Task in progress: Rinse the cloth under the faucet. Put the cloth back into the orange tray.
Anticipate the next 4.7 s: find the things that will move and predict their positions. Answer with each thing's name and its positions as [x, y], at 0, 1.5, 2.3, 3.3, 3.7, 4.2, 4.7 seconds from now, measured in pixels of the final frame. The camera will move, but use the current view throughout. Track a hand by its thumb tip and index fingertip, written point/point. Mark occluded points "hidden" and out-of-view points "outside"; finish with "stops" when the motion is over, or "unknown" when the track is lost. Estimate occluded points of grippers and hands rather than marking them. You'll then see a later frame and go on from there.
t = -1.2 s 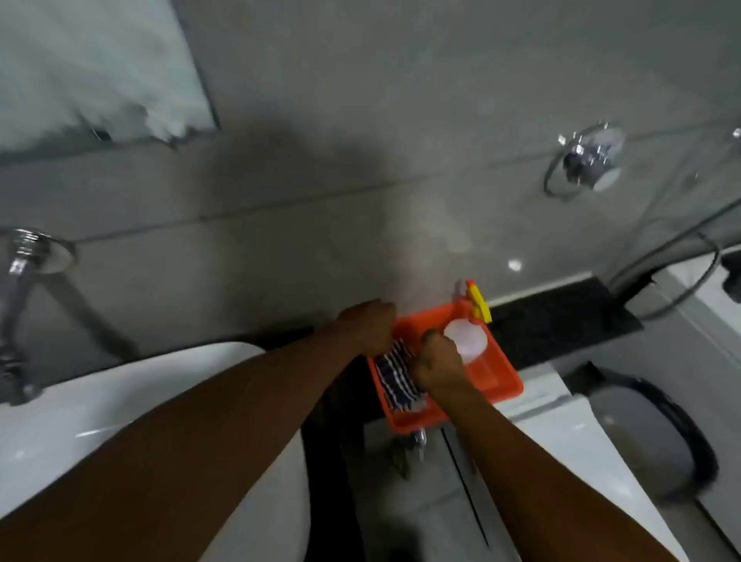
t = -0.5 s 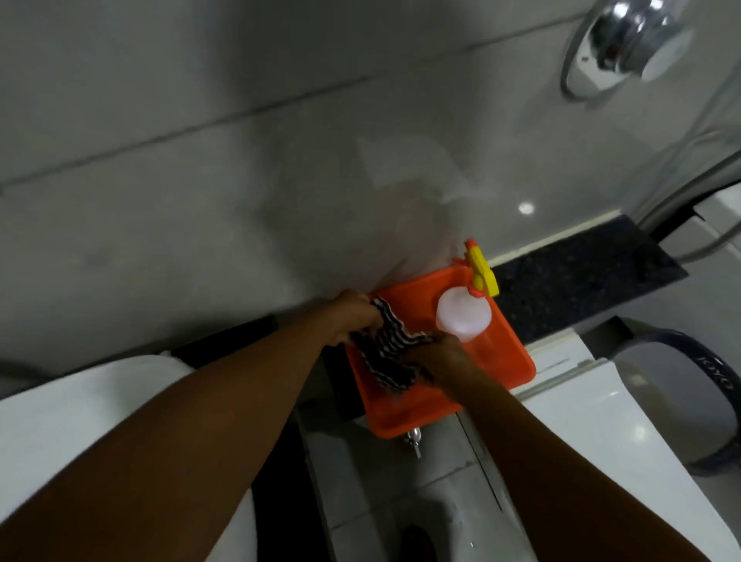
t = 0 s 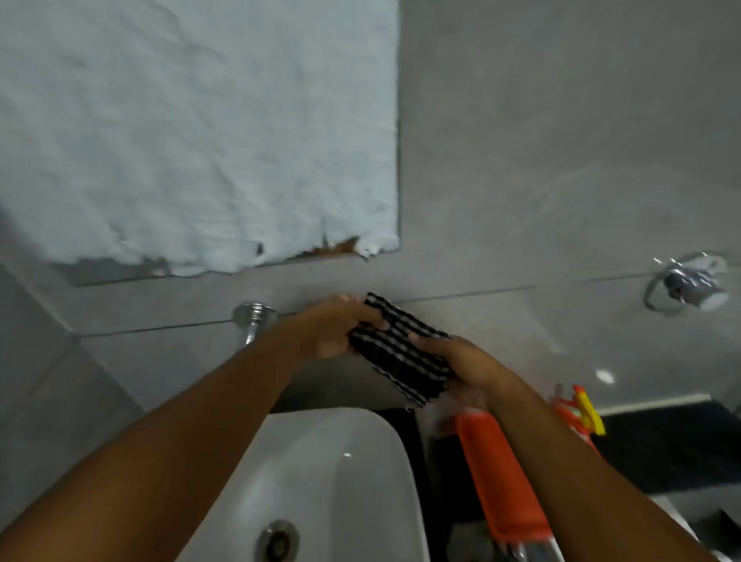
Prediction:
black and white checked cloth: [399, 350] [252, 332] [250, 405] [238, 421] [297, 459] [506, 454] [495, 468]
left hand: [385, 331]/[390, 323] [257, 310]/[278, 329] [250, 401]/[251, 381] [257, 426]/[244, 402] [280, 436]/[295, 424] [494, 430]/[493, 412] [492, 449]/[494, 440]
right hand: [407, 342]/[396, 341] [307, 313]/[300, 275] [306, 314]/[297, 274] [272, 370]/[291, 341] [301, 466]/[310, 449] [515, 475]/[511, 462] [502, 478]/[497, 487]

